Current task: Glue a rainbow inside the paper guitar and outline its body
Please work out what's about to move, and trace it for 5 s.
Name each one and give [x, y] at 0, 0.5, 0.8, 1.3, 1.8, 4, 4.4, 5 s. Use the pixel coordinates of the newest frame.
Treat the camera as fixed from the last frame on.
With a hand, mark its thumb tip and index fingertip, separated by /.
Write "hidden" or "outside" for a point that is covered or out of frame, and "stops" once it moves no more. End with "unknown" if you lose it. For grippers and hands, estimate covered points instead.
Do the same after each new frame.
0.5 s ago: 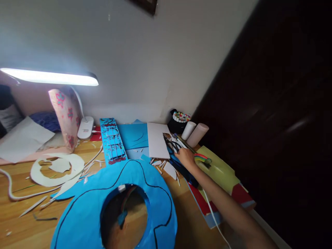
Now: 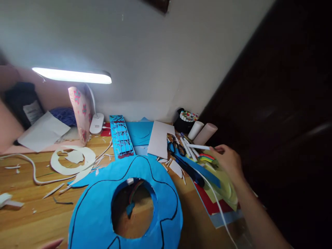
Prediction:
white marker with green end: [200, 147] [156, 179] [129, 198] [121, 194] [127, 212] hidden [140, 174] [119, 168]
white marker cap: hidden [132, 202] [106, 235] [99, 245] outside hidden outside outside
right hand: [210, 148]/[213, 151] [179, 160]/[177, 155] [148, 170]/[143, 164] [132, 175]/[126, 156] [129, 190]/[126, 202] unknown

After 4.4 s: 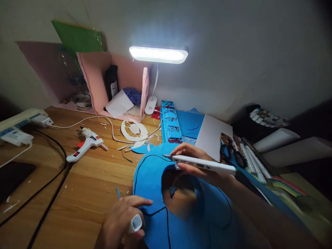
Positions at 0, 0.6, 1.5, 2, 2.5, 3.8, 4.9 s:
white marker with green end: [202, 164] [175, 149] [183, 198] [182, 187] [186, 174] [176, 195] [189, 198]
white marker cap: [135, 223] [133, 217] [120, 194] [123, 195] [123, 195] [119, 192] [119, 192]
left hand: [142, 231]/[142, 229] [138, 226]/[146, 209] [121, 191]/[133, 204] [125, 193]/[134, 205] [127, 193]/[135, 204] [122, 190]/[132, 200] [123, 187]/[133, 199]
right hand: [178, 165]/[172, 156] [153, 153]/[158, 153] [157, 214]/[151, 207] [156, 204]/[160, 199] [162, 192]/[176, 193] [146, 208]/[151, 202] [160, 212]/[164, 208]

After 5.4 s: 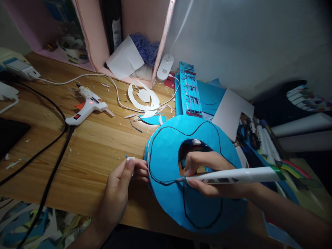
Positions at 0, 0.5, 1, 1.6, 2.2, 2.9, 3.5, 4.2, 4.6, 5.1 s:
white marker with green end: [231, 177] [234, 172] [200, 167] [202, 160] [199, 145] [209, 136] [221, 136] [234, 142] [238, 143] [242, 144]
right hand: [188, 182]/[192, 179] [186, 175]/[185, 167] [164, 177]/[161, 169] [163, 164]/[162, 157] [164, 146]/[165, 142] [175, 132]/[175, 129] [184, 131]/[185, 132] [194, 136]/[195, 136] [196, 136]/[197, 137] [202, 138]/[201, 138]

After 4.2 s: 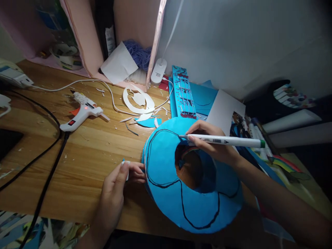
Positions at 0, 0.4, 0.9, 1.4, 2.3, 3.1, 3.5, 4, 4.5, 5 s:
white marker with green end: [225, 141] [228, 142] [233, 142] [238, 142] [240, 134] [245, 129] [249, 131] [255, 137] [261, 144] [264, 152]
right hand: [188, 137]/[190, 137] [190, 137]/[192, 138] [196, 139]/[195, 139] [200, 137]/[200, 137] [206, 129]/[207, 130] [212, 123]/[214, 125] [217, 123]/[219, 127] [222, 128]/[224, 132] [225, 134]/[226, 137] [228, 141]/[228, 143]

